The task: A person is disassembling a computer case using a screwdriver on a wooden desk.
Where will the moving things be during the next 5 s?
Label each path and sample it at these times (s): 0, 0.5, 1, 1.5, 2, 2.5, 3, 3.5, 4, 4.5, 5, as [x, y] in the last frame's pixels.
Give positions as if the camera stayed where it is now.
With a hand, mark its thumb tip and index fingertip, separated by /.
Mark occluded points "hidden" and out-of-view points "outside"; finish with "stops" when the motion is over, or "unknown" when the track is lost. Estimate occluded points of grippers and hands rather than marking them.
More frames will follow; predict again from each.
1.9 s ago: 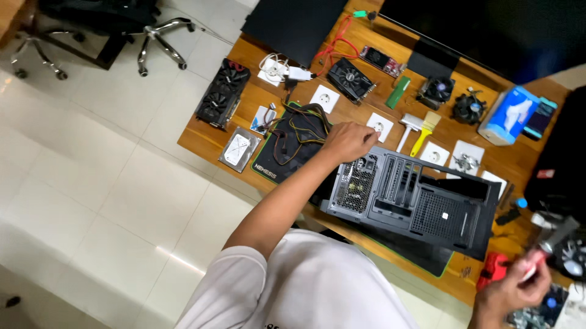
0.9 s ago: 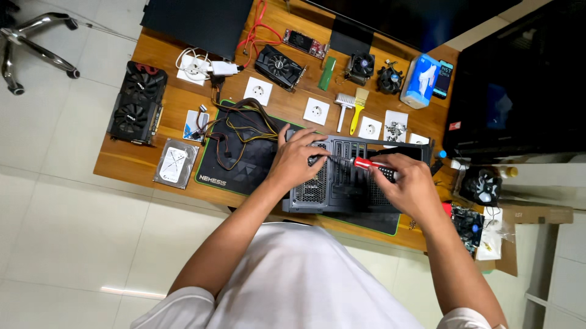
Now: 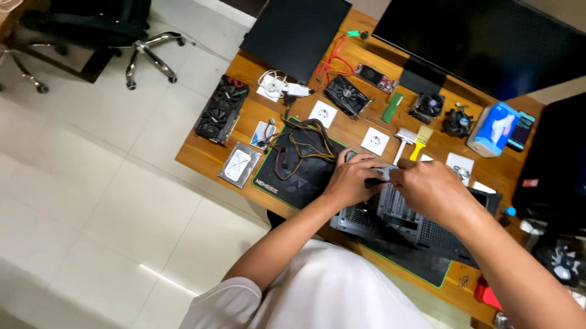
screwdriver with red, white and black flag-pattern handle: [392, 177] [396, 182] [403, 180] [403, 183] [398, 182] [395, 181] [401, 180] [407, 180] [400, 182] stops
right hand: [399, 188]/[400, 186] [406, 195]/[403, 197] [418, 190]/[413, 177] [414, 197]/[405, 171] [419, 191]/[402, 181] [399, 182]/[403, 169] [394, 191]/[401, 173] [418, 189]/[406, 165] [415, 189]/[402, 180] [412, 183]/[411, 174] [409, 185]/[411, 174]

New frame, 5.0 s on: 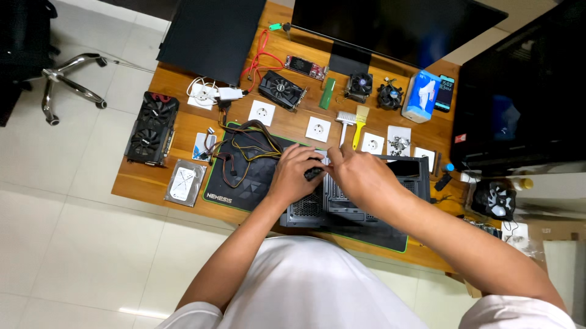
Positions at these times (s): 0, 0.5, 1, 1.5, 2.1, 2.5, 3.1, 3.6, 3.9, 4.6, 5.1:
screwdriver with red, white and black flag-pattern handle: [327, 168] [329, 169] [329, 168] [327, 169] [325, 166] [332, 164] [319, 156] [313, 159] [300, 153] [296, 144] [306, 150]
small metal screw: hidden hidden hidden hidden hidden hidden hidden hidden [325, 166] [366, 197] [429, 225]
left hand: [324, 175]/[323, 168] [323, 176]/[323, 169] [322, 175]/[322, 168] [323, 174]/[321, 167] [332, 170]/[329, 167] [334, 174]/[338, 158] [332, 171]/[319, 156] [325, 172]/[309, 157] [317, 161]/[302, 152] [301, 146]/[300, 140] [312, 150]/[311, 142]
right hand: [333, 171]/[334, 160] [337, 170]/[337, 161] [330, 174]/[330, 155] [325, 179]/[326, 162] [337, 175]/[322, 166] [352, 170]/[335, 165] [348, 167]/[340, 156] [324, 171]/[324, 168] [327, 169]/[324, 167] [366, 197]/[372, 191] [430, 227]/[434, 224]

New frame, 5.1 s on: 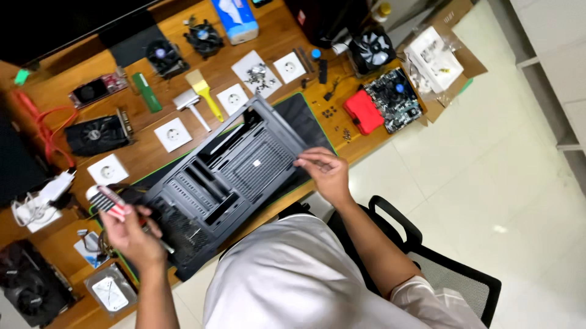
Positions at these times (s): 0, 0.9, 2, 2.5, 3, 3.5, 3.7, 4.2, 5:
screwdriver with red, white and black flag-pattern handle: [121, 212] [120, 213] [122, 210] [113, 219] [204, 227] [222, 193] [219, 192] [201, 221] [225, 183]
small metal screw: [296, 163] [346, 144] [350, 138] hidden hidden hidden hidden hidden hidden
left hand: [127, 206]/[120, 199] [127, 206]/[118, 202] [130, 203]/[119, 199] [109, 217]/[119, 221] [208, 236]/[192, 203] [141, 255]/[119, 229] [155, 247]/[150, 234] [203, 239]/[203, 226] [232, 192]/[243, 190]
right hand: [299, 163]/[298, 157] [344, 146]/[343, 144] [352, 142]/[350, 138] [314, 153]/[313, 151] [209, 217]/[206, 180] [233, 187]/[232, 163] [231, 188]/[230, 161] [204, 224]/[205, 189] [341, 146]/[341, 146]

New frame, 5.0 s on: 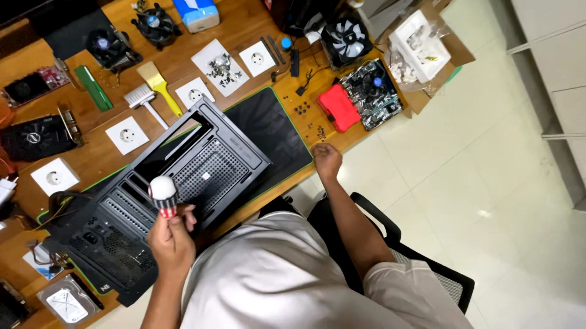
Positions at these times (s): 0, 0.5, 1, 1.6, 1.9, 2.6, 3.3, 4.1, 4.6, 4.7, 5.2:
screwdriver with red, white and black flag-pattern handle: [167, 205] [175, 204] [184, 200] [190, 198] [192, 201] [195, 200] [196, 198] [197, 197] [203, 197] [200, 196] [90, 252]
left hand: [173, 216]/[191, 209] [179, 213]/[188, 201] [180, 208]/[191, 208] [183, 207]/[195, 210] [184, 208]/[195, 212] [185, 208]/[197, 212] [186, 206]/[197, 209] [190, 208]/[198, 205] [195, 211]/[196, 200] [192, 214]/[192, 204] [58, 285]/[24, 275]
right hand: [315, 147]/[315, 146] [310, 136]/[307, 134] [314, 94]/[313, 93] [291, 94]/[291, 94] [294, 94]/[289, 93] [282, 82]/[285, 79] [284, 84]/[287, 81] [288, 81]/[288, 74] [232, 182]/[211, 146] [223, 202]/[201, 168] [92, 257]/[85, 237]

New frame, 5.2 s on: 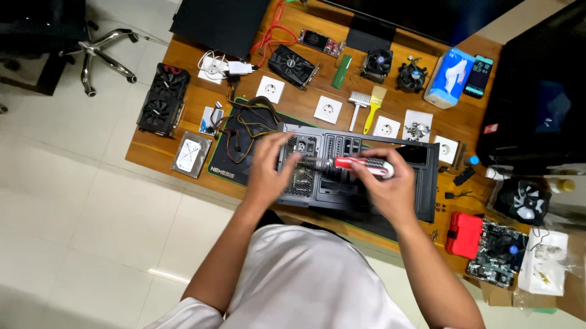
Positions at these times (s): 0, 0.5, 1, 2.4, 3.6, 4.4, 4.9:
screwdriver with red, white and black flag-pattern handle: [348, 164] [305, 134] [294, 128] [272, 125] [274, 126] [279, 125] hidden
left hand: [301, 158]/[296, 136] [277, 142]/[280, 131] [275, 136]/[281, 128] [278, 132]/[285, 115] [285, 132]/[287, 123] [282, 130]/[283, 115] [283, 131]/[285, 117]
right hand: [346, 166]/[358, 154] [304, 136]/[313, 129] [285, 129]/[293, 121] [287, 131]/[278, 129] [287, 133]/[273, 129] [285, 127]/[282, 123] [289, 129]/[275, 123]

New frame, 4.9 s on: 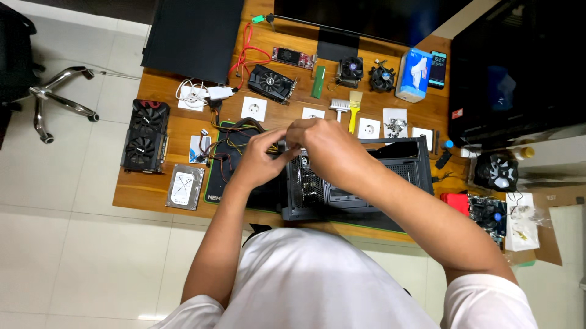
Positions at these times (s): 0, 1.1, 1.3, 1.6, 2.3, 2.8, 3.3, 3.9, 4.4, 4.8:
screwdriver with red, white and black flag-pattern handle: hidden [289, 137] [291, 136] [294, 133] [281, 133] [239, 131] [249, 140] [322, 156] [378, 177] [397, 192]
small metal screw: hidden hidden hidden hidden hidden hidden [299, 152] [383, 173] [488, 189] [432, 181]
left hand: [298, 152]/[298, 138] [303, 147]/[289, 136] [302, 146]/[291, 135] [304, 144]/[295, 130] [301, 142]/[288, 133] [254, 129]/[247, 120] [242, 132]/[255, 124] [325, 152]/[333, 151] [386, 181]/[383, 174] [400, 198]/[399, 181]
right hand: [308, 150]/[293, 146] [297, 157]/[297, 148] [297, 154]/[298, 148] [296, 153]/[297, 150] [293, 154]/[297, 152] [291, 155]/[291, 152] [299, 155]/[298, 148] [383, 177]/[392, 172] [485, 189]/[494, 189] [432, 185]/[433, 182]

